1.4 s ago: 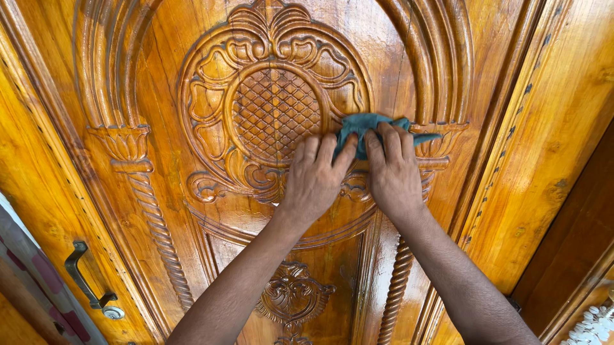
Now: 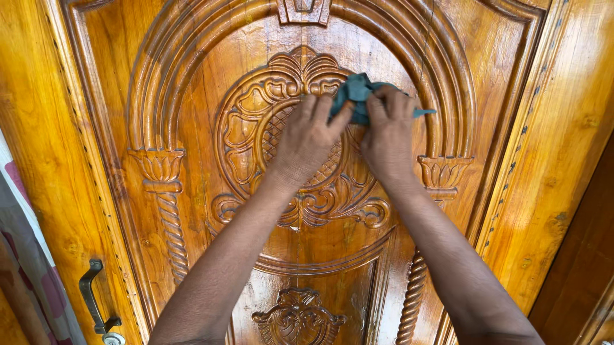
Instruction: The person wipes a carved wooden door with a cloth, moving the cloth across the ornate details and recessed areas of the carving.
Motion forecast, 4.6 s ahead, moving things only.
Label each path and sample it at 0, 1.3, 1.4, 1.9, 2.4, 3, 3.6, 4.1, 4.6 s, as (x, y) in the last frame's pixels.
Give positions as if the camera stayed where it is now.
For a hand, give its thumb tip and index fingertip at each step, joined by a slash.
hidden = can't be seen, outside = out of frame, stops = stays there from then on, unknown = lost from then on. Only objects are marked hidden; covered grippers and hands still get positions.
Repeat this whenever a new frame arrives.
teal cleaning cloth: (365, 99) (240, 100) (236, 135) (247, 172) (309, 200) (319, 208) (324, 199) (333, 189) (379, 178)
left hand: (335, 119)/(347, 106) (196, 140)/(205, 120) (202, 178)/(208, 159) (211, 212)/(215, 192) (274, 229)/(280, 209) (294, 232)/(295, 209) (299, 225)/(304, 201) (313, 221)/(317, 196) (357, 204)/(361, 183)
right hand: (378, 119)/(370, 95) (249, 128)/(221, 104) (246, 168)/(219, 146) (248, 207)/(232, 185) (323, 229)/(310, 209) (330, 234)/(322, 210) (335, 223)/(328, 199) (343, 214)/(341, 191) (388, 204)/(383, 187)

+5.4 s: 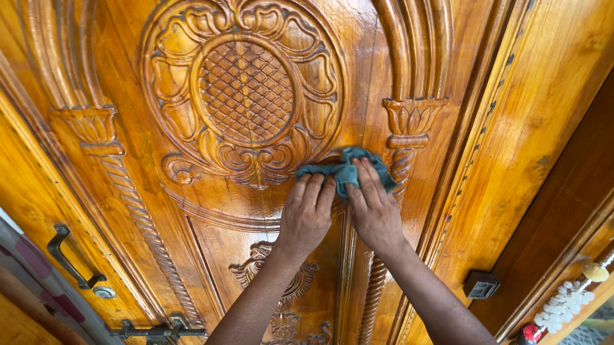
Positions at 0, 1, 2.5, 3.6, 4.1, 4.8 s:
teal cleaning cloth: (349, 172) (338, 174) (317, 176) (266, 165) (213, 143) (156, 158)
left hand: (326, 194)/(328, 178) (318, 202)/(321, 192) (288, 205)/(288, 198) (184, 186)/(163, 163) (172, 190)/(162, 163) (161, 189)/(141, 163)
right hand: (358, 198)/(347, 177) (334, 196)/(338, 172) (313, 207)/(305, 187) (275, 179)/(240, 167) (234, 152)/(195, 140) (181, 175)/(153, 154)

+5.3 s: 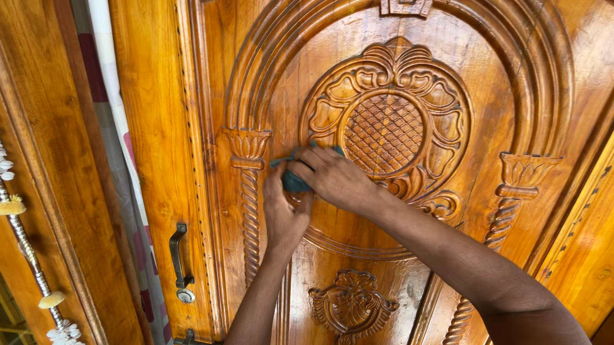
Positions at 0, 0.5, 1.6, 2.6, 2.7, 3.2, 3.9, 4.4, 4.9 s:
teal cleaning cloth: (299, 171) (339, 72) (367, 73) (417, 51) (435, 47) (467, 103) (497, 157) (496, 143) (509, 107)
left hand: (303, 193)/(283, 163) (324, 124)/(315, 92) (314, 134)/(310, 113) (354, 103)/(348, 55) (366, 99)/(361, 50) (424, 133)/(431, 90) (470, 184)/(481, 167) (467, 170)/(476, 157) (480, 135)/(483, 127)
right hand: (308, 183)/(293, 166) (354, 104)/(332, 84) (371, 96)/(362, 79) (408, 80)/(407, 41) (406, 87)/(422, 37) (472, 132)/(470, 102) (495, 175)/(489, 158) (493, 176)/(478, 152) (503, 142)/(501, 118)

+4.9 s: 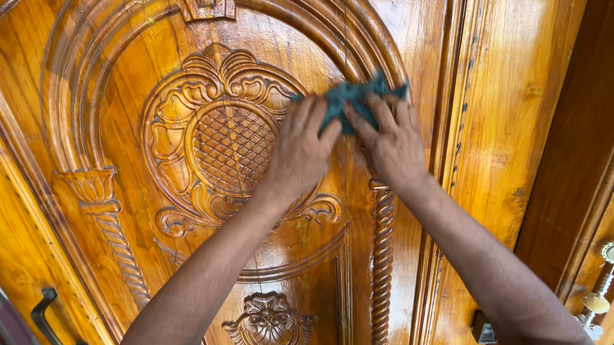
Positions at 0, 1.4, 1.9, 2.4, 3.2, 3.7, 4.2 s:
teal cleaning cloth: (353, 103) (360, 32) (398, 137) (386, 223) (373, 187) (419, 198) (404, 225)
left hand: (331, 136)/(332, 128) (334, 67)/(343, 50) (366, 154)/(371, 148) (358, 230)/(358, 226) (347, 196)/(348, 182) (385, 205)/(386, 191) (386, 244)/(389, 233)
right hand: (362, 138)/(350, 115) (384, 34)/(367, 25) (412, 156)/(399, 137) (390, 245)/(380, 226) (383, 213)/(367, 191) (401, 209)/(399, 202) (395, 241)/(399, 233)

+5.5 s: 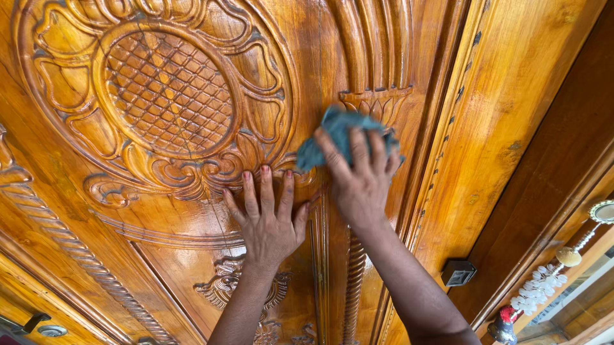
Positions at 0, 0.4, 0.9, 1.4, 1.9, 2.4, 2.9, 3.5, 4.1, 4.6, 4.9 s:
teal cleaning cloth: (343, 136) (366, 104) (346, 97) (417, 60) (381, 110) (365, 147) (383, 174) (365, 187) (349, 212) (350, 228) (375, 247)
left hand: (306, 205)/(288, 175) (318, 224)/(305, 199) (319, 238)/(306, 213) (317, 242)/(306, 216) (317, 244)/(306, 216) (318, 243)/(305, 213) (318, 245)/(305, 215) (317, 244)/(306, 217) (310, 242)/(305, 219) stops
right hand: (342, 159)/(329, 135) (366, 129)/(355, 109) (334, 120)/(327, 98) (411, 73)/(404, 48) (372, 125)/(360, 106) (361, 160)/(348, 146) (368, 178)/(364, 172) (351, 195)/(350, 189) (350, 225)/(336, 213) (339, 234)/(328, 227) (367, 253)/(361, 253)

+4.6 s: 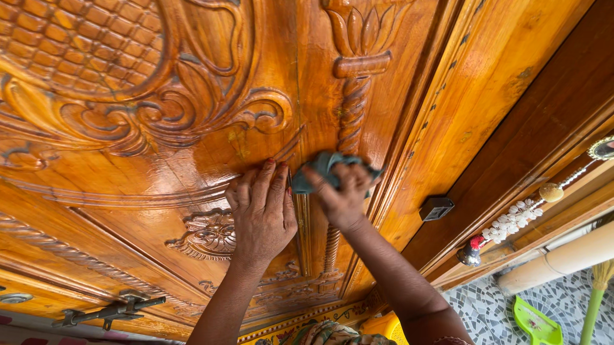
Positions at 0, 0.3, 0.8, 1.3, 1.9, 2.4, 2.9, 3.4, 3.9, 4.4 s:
teal cleaning cloth: (331, 172) (357, 188) (349, 203) (345, 203) (359, 164) (379, 129) (372, 109) (391, 61) (403, 11) outside
left hand: (287, 191)/(282, 166) (288, 192)/(281, 165) (292, 191)/(281, 167) (294, 193)/(283, 167) (297, 190)/(283, 162) (299, 192)/(286, 164) (300, 195)/(286, 163) (301, 196)/(284, 163) (301, 193)/(284, 161) (300, 190)/(286, 159)
right hand: (320, 178)/(308, 173) (348, 194)/(342, 195) (335, 207)/(343, 209) (338, 206)/(339, 213) (351, 164)/(344, 158) (356, 131)/(364, 119) (368, 112)/(358, 110) (384, 69)/(382, 48) (397, 33)/(392, 17) outside

